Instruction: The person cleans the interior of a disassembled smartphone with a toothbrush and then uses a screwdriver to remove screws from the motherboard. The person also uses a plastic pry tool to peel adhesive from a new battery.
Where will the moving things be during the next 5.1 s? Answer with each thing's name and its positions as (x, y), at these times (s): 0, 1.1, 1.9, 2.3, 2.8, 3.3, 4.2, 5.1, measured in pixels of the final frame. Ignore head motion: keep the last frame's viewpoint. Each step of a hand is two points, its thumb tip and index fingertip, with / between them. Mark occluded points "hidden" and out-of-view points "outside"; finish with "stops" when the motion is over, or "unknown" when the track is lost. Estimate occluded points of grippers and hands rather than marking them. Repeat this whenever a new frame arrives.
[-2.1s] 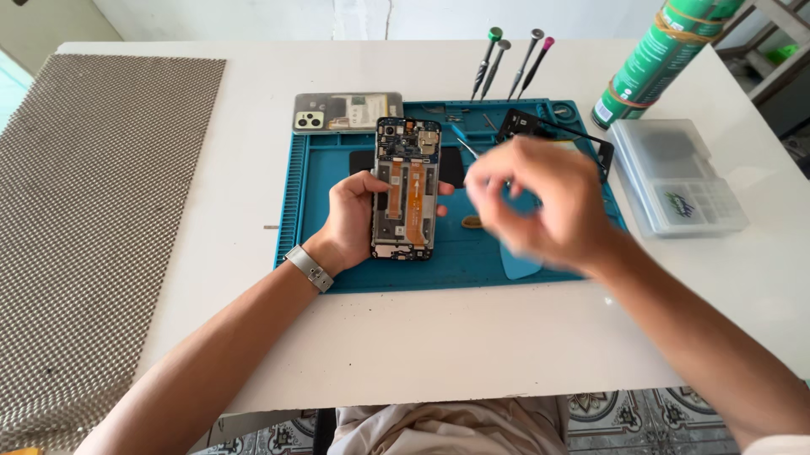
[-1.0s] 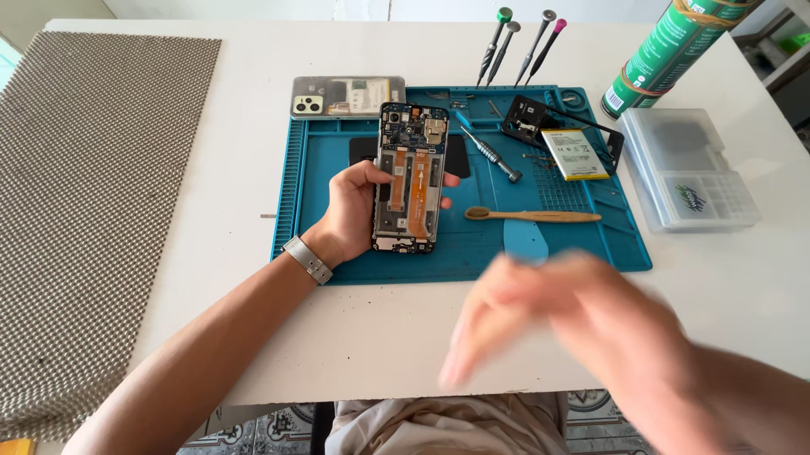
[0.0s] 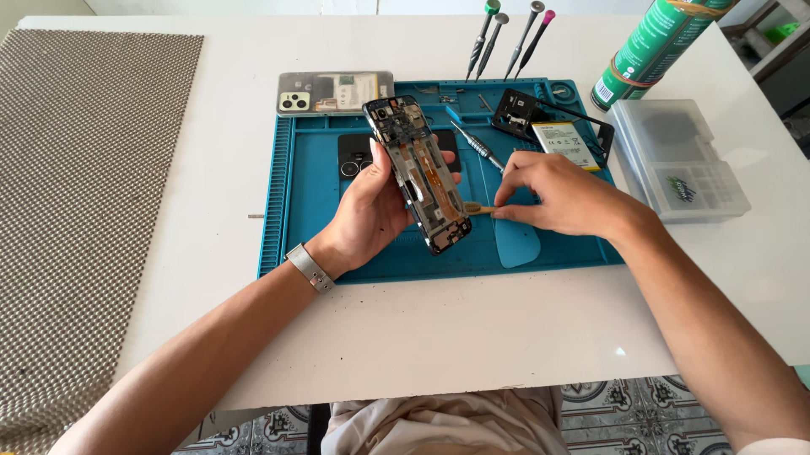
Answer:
disassembled smartphone: (419, 174) (409, 195) (410, 194) (409, 201) (405, 200) (406, 197) (400, 193) (418, 197)
bamboo toothbrush: (525, 212) (507, 157) (504, 167) (528, 147) (510, 176) (508, 182) (502, 170) (475, 229)
left hand: (376, 143)/(434, 134) (370, 138)/(457, 163) (379, 141)/(456, 174) (360, 141)/(455, 166) (346, 139)/(453, 172) (348, 141)/(448, 167) (358, 137)/(444, 167) (422, 184)/(439, 170)
right hand: (500, 217)/(504, 209) (499, 166)/(488, 160) (491, 166)/(489, 153) (517, 148)/(514, 153) (518, 151)/(510, 198) (503, 162)/(503, 205) (494, 164)/(500, 200) (456, 222)/(474, 231)

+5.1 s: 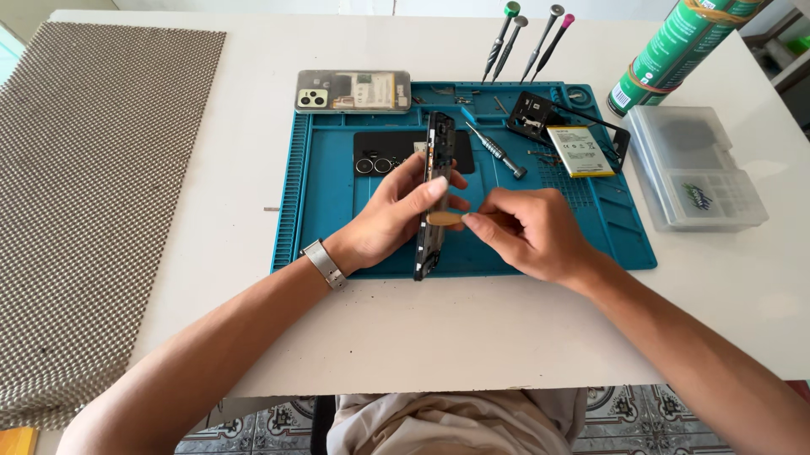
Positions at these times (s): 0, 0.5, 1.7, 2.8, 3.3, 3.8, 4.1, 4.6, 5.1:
disassembled smartphone: (434, 195) (440, 198) (458, 198) (465, 202) stops
bamboo toothbrush: (494, 224) (502, 199) (503, 212) (513, 215) (516, 212) (522, 213) (515, 208) (511, 212) (507, 213)
left hand: (439, 182)/(454, 169) (455, 223)/(455, 167) (470, 240)/(458, 163) (468, 246)/(456, 162) (475, 246)/(451, 164) (485, 253)/(446, 161) (480, 251)/(446, 161) (475, 255)/(448, 162) (469, 251)/(454, 167)
right hand: (470, 220)/(487, 230) (488, 194)/(498, 213) (479, 215)/(479, 218) (484, 220)/(492, 231) (491, 217)/(502, 233) (496, 215)/(515, 232) (490, 213)/(499, 228) (487, 215)/(500, 235) (484, 215)/(492, 230)

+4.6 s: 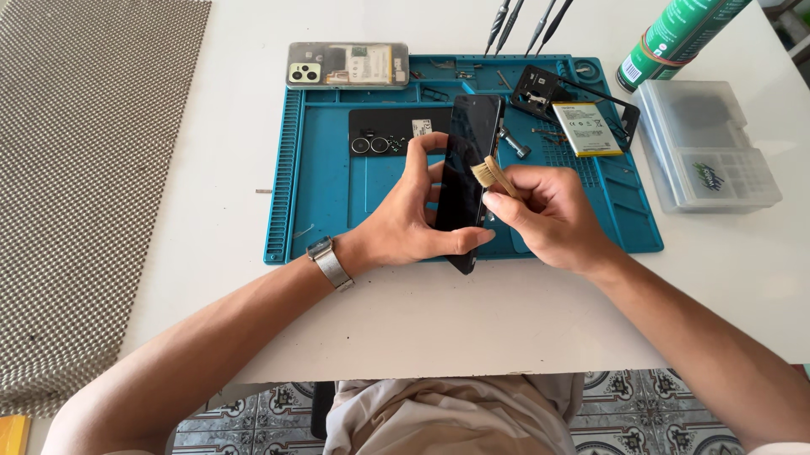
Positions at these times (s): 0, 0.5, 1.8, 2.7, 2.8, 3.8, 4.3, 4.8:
disassembled smartphone: (470, 182) (468, 184) (426, 167) (445, 176) (443, 177) (446, 186) (427, 170) (428, 162)
bamboo toothbrush: (516, 197) (513, 198) (521, 170) (566, 137) (568, 146) (574, 160) (578, 168) (578, 168)
gray metal precision screwdriver: (510, 142) (510, 142) (510, 142) (510, 142) (510, 142) (531, 153) (559, 150) (559, 149)
left hand: (478, 242)/(452, 144) (472, 237)/(458, 148) (419, 204)/(469, 137) (415, 222)/(489, 156) (418, 219)/(487, 158) (436, 210)/(492, 167) (428, 139)/(460, 143) (457, 173)/(437, 137)
right hand: (491, 199)/(505, 221) (488, 200)/(496, 216) (512, 161)/(526, 177) (547, 127)/(563, 135) (549, 138)/(568, 148) (535, 169)/(528, 146) (571, 131)/(564, 132) (520, 159)/(533, 147)

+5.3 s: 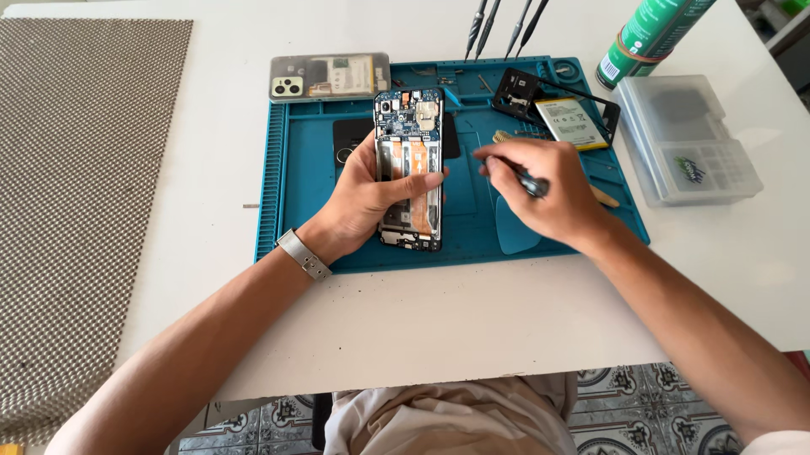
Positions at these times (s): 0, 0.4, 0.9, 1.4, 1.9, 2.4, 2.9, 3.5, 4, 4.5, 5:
disassembled smartphone: (410, 169) (406, 169) (405, 167) (403, 167) (404, 168) (398, 161) (393, 157) (392, 156) (393, 156) (392, 155) (404, 149)
gray metal precision screwdriver: (518, 173) (495, 206) (491, 202) (494, 205) (504, 215) (503, 213) (502, 212) (499, 213) (498, 215) (500, 211) (493, 202)
left hand: (434, 180)/(422, 147) (430, 177)/(423, 157) (429, 178)/(427, 165) (427, 176)/(425, 165) (430, 175)/(430, 165) (423, 167)/(428, 158) (418, 160)/(422, 154) (417, 159)/(423, 151) (420, 159)/(424, 154) (410, 148)/(416, 143) (393, 141)/(408, 121)
right hand: (487, 166)/(476, 154) (477, 197)/(458, 169) (474, 194)/(454, 167) (475, 194)/(453, 177) (477, 194)/(458, 206) (477, 196)/(458, 215) (475, 194)/(458, 213) (474, 198)/(460, 220) (471, 199)/(460, 224) (464, 195)/(455, 215) (461, 191)/(462, 209)

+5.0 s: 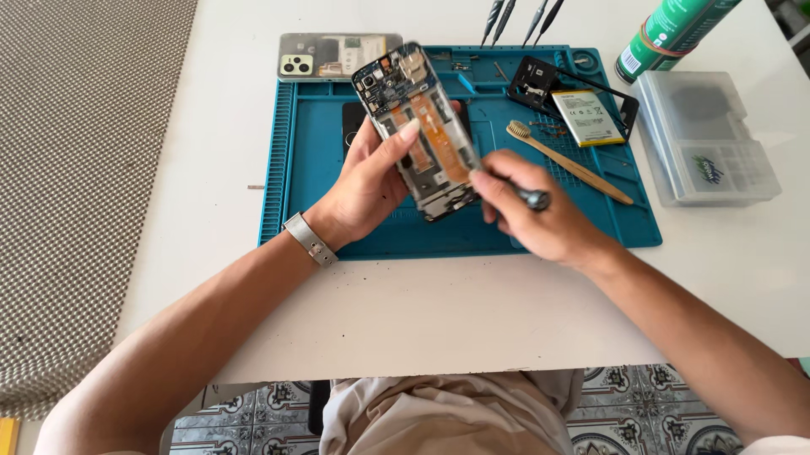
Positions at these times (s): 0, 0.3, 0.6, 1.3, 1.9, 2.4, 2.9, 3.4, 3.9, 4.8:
disassembled smartphone: (420, 131) (453, 132) (433, 171) (427, 178) (425, 169) (418, 160) stops
gray metal precision screwdriver: (516, 191) (573, 146) (548, 164) (565, 164) (578, 193) (552, 173) (586, 173) (576, 158) (562, 171) (559, 175)
left hand: (411, 121)/(426, 101) (389, 97)/(420, 107) (456, 215)/(430, 104) (462, 211)/(461, 133) (451, 201)/(458, 126) (436, 189)/(459, 119) (429, 167)/(453, 119) (430, 158)/(459, 120) stops
right hand: (477, 179)/(476, 198) (532, 123)/(523, 145) (511, 140)/(508, 160) (547, 137)/(514, 129) (557, 156)/(529, 146) (526, 162)/(526, 122) (583, 137)/(534, 132) (549, 131)/(530, 120) (527, 155)/(522, 132) (524, 159)/(517, 143)

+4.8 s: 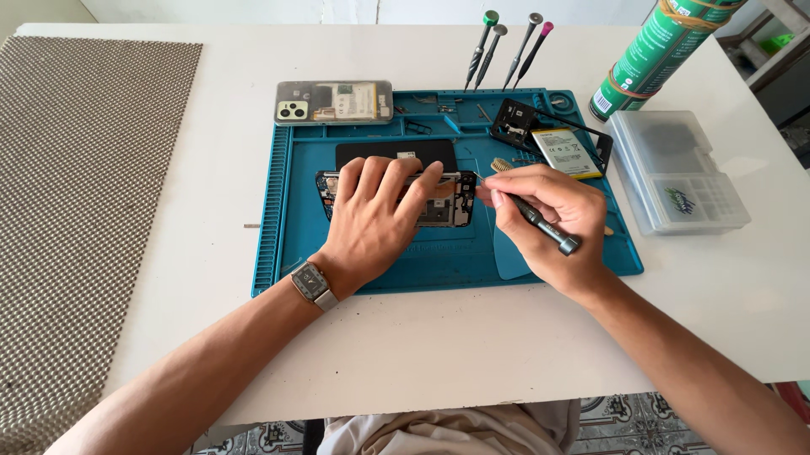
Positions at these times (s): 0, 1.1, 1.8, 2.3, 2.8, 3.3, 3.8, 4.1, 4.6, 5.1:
disassembled smartphone: (397, 198) (400, 196) (399, 191) (397, 180) (391, 170) (368, 164) (390, 192) (426, 235) (422, 250) (422, 251)
gray metal precision screwdriver: (529, 212) (543, 216) (541, 214) (535, 226) (508, 229) (511, 227) (516, 227) (538, 214) (509, 211) (510, 211)
left hand: (412, 198)/(437, 162) (429, 226)/(427, 157) (433, 219)/(425, 151) (440, 209)/(400, 137) (436, 193)/(382, 124) (439, 180)/(351, 141) (388, 139)/(383, 138) (420, 173)/(416, 173) (435, 195)/(431, 179) (436, 197)/(437, 179)
right hand: (497, 198)/(489, 185) (500, 187)/(487, 203) (498, 188)/(485, 206) (494, 201)/(482, 201) (470, 215)/(465, 194) (472, 228)/(472, 209) (498, 210)/(482, 201) (519, 186)/(512, 200) (485, 210)/(476, 185) (490, 199)/(477, 187)

